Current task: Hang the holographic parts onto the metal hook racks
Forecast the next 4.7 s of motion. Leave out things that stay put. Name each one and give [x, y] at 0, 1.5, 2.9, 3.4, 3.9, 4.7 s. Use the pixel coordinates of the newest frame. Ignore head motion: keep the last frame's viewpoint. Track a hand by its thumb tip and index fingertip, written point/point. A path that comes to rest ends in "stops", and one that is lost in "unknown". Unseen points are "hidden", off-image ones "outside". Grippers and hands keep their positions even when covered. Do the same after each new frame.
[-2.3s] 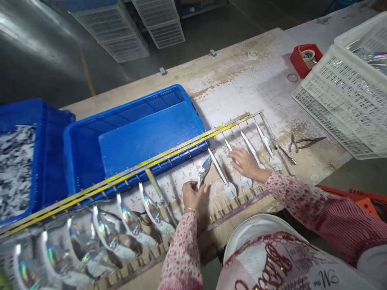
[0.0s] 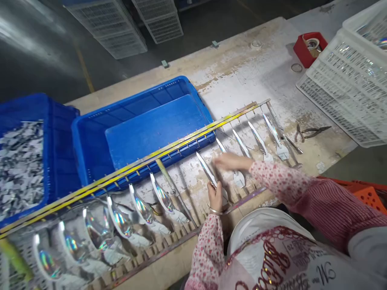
holographic blade-shaped part: [210, 175] [209, 173] hidden [212, 166] stops
holographic blade-shaped part: hidden hidden hidden hidden [305, 94] [168, 263]
right hand: [219, 168]/[217, 166] [212, 139]/[205, 129] outside unknown

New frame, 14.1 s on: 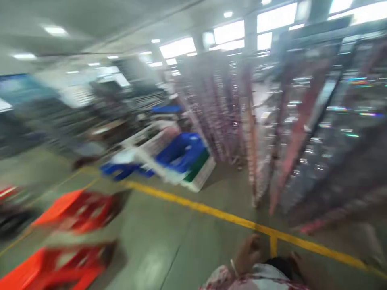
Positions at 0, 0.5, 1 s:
left hand: [260, 256]/[262, 242] outside/[154, 289] outside

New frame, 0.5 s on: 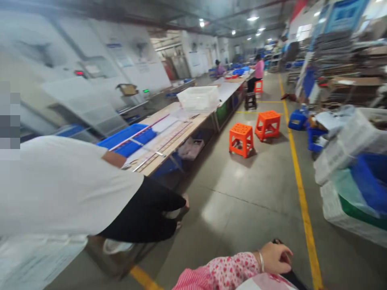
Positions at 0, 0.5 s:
left hand: [291, 274]/[296, 261] [243, 182]/[244, 176]

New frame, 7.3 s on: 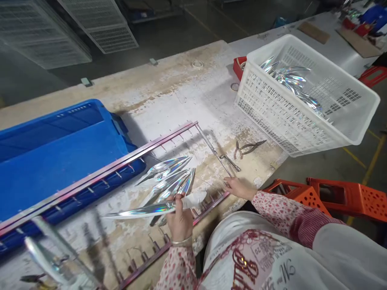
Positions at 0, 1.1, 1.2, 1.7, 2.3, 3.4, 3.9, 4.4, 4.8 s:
holographic blade-shaped part: [157, 209] [196, 165] [199, 163] [199, 163] [199, 163] [185, 176] [189, 179] [181, 190] [195, 193]
left hand: [176, 198]/[173, 196] [212, 169]/[209, 169] [220, 174]/[215, 169] [224, 176]/[222, 175] [222, 179]/[220, 175] [182, 177]/[184, 174] [188, 179]/[188, 177] [184, 182]/[184, 181] [201, 187]/[196, 187]
right hand: [225, 187]/[224, 183] [242, 198]/[234, 196] [241, 199]/[231, 197] [246, 193]/[233, 190] [239, 195]/[232, 192] [222, 179]/[219, 176] [212, 197]/[208, 189] [224, 186]/[222, 187] [222, 188]/[223, 188]

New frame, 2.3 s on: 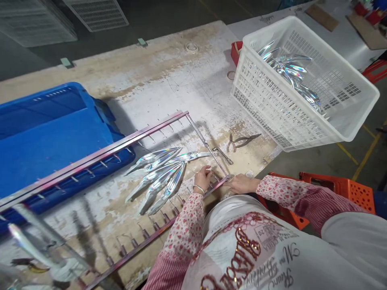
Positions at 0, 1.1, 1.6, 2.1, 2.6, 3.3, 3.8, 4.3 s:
holographic blade-shaped part: [190, 156] [174, 168] [177, 172] [168, 183] [184, 185] [188, 157] [192, 147] [194, 145]
left hand: [213, 172]/[211, 168] [171, 169]/[174, 167] [175, 172]/[176, 169] [172, 175]/[173, 174] [191, 180]/[185, 180] [196, 159]/[194, 158] [196, 148]/[195, 146] [199, 146]/[196, 144]
right hand: [229, 188]/[222, 184] [213, 173]/[210, 169] [201, 190]/[197, 182] [215, 179]/[213, 179] [213, 180]/[214, 181] [210, 171]/[210, 168] [189, 123]/[176, 115] [191, 123]/[182, 114]

